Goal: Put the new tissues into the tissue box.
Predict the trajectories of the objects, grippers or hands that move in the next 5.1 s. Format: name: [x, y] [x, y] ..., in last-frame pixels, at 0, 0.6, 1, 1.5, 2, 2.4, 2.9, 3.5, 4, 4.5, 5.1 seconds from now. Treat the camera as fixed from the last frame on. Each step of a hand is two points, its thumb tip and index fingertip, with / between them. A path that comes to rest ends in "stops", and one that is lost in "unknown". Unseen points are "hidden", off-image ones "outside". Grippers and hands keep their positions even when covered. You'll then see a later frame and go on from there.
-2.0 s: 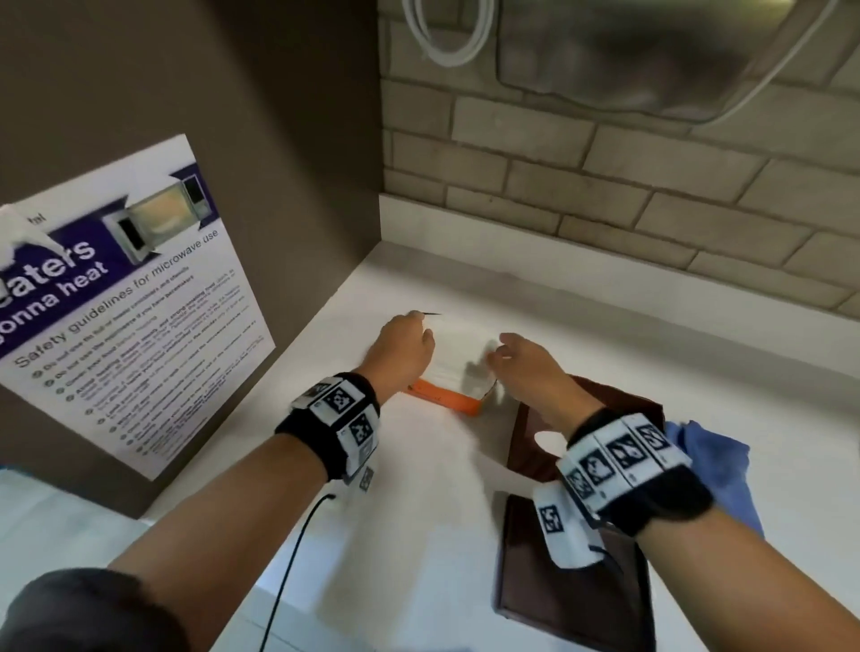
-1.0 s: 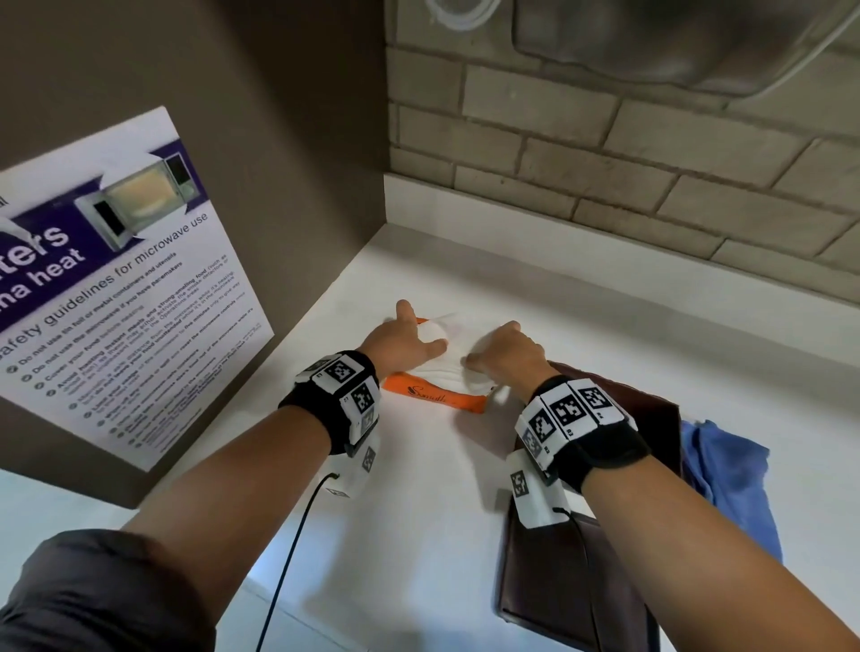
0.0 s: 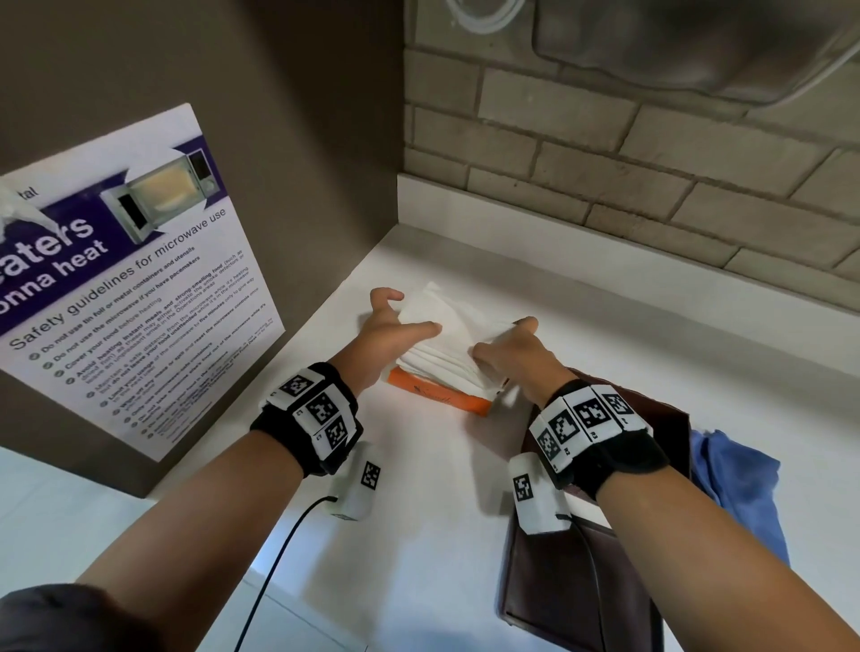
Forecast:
thick stack of white tissues: [450, 347] [445, 306] [506, 292] [680, 420] [668, 453] [650, 444] [656, 446] [620, 446] [629, 447] stops
left hand: [439, 325]/[404, 299] [410, 286]/[389, 265] [432, 274]/[450, 268] [569, 344]/[560, 322] [573, 396]/[583, 375] [574, 412]/[575, 384] [565, 439]/[567, 446] [574, 391]/[587, 382] [432, 355]/[416, 343] [453, 356]/[426, 341] [448, 346]/[454, 337]
right hand: [477, 351]/[515, 338] [529, 276]/[524, 315] [611, 295]/[508, 311] [657, 380]/[642, 369] [671, 438]/[689, 443] [644, 436]/[665, 435] [644, 445]/[675, 415] [615, 451]/[617, 389] [437, 417]/[447, 380] [478, 376]/[481, 381] [474, 356]/[482, 367]

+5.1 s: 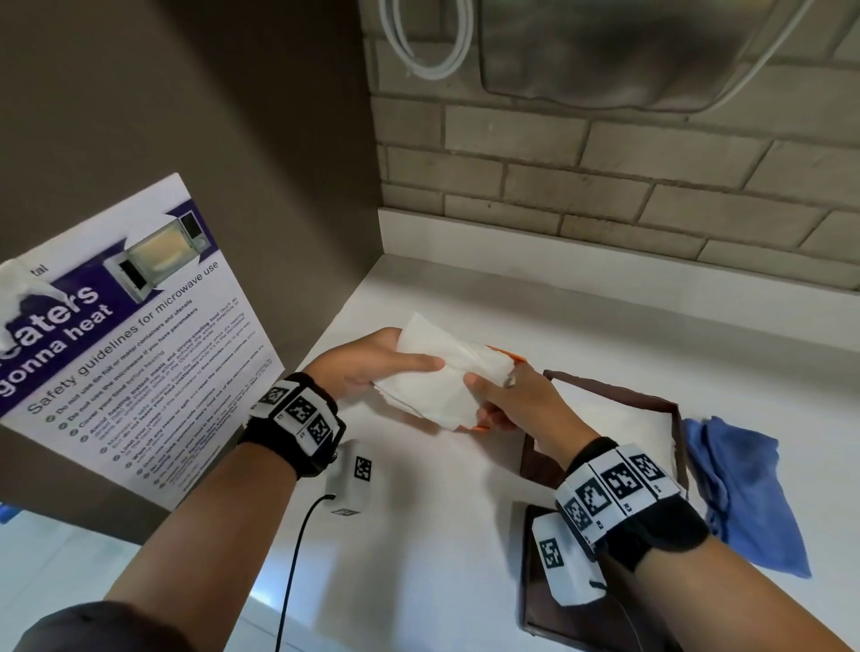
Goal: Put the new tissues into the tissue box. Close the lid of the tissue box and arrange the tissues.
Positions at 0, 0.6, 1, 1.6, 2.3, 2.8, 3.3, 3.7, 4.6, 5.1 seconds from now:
thinner stack of white tissues: [443, 374] [506, 330] [594, 365] [602, 428] [604, 432] [607, 437] [611, 435] [611, 435] hidden hidden
flat brown tissue box lid: [591, 602] [591, 602] [591, 602] [591, 602] [591, 602] [591, 602] [647, 609] outside [679, 427] [669, 430]
left hand: [440, 365]/[445, 356] [479, 291]/[474, 291] [539, 330]/[519, 303] [578, 422]/[579, 382] [554, 422]/[592, 389] [549, 436]/[592, 397] [529, 529]/[509, 529] [555, 581]/[544, 542] [521, 416]/[560, 398] [548, 407]/[552, 386]
right hand: [466, 372]/[475, 382] [536, 314]/[524, 307] [644, 349]/[665, 336] [666, 441]/[649, 411] [661, 451]/[623, 407] [650, 468]/[633, 405] [673, 588]/[703, 608] outside [699, 447]/[686, 415] [684, 435]/[678, 399]

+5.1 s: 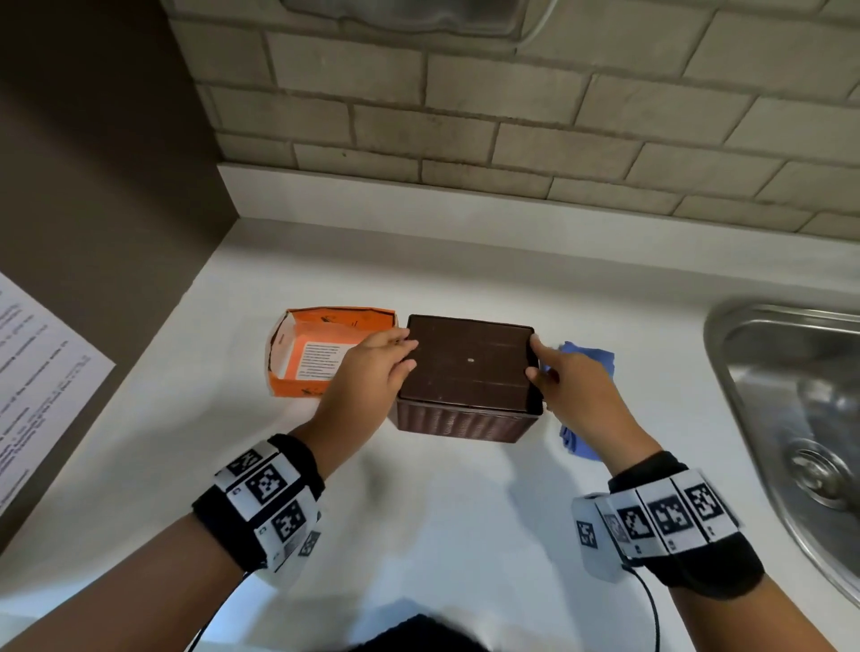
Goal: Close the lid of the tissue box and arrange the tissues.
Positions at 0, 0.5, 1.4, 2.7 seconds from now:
brown woven tissue box: [466, 414] [466, 414] [492, 390] [478, 425]
left hand: [409, 358]/[414, 337] [414, 361]/[402, 334] [427, 365]/[434, 348] [424, 413]/[406, 369]
right hand: [532, 363]/[528, 331] [536, 332]/[525, 355] [542, 417]/[553, 405] [495, 396]/[488, 381]

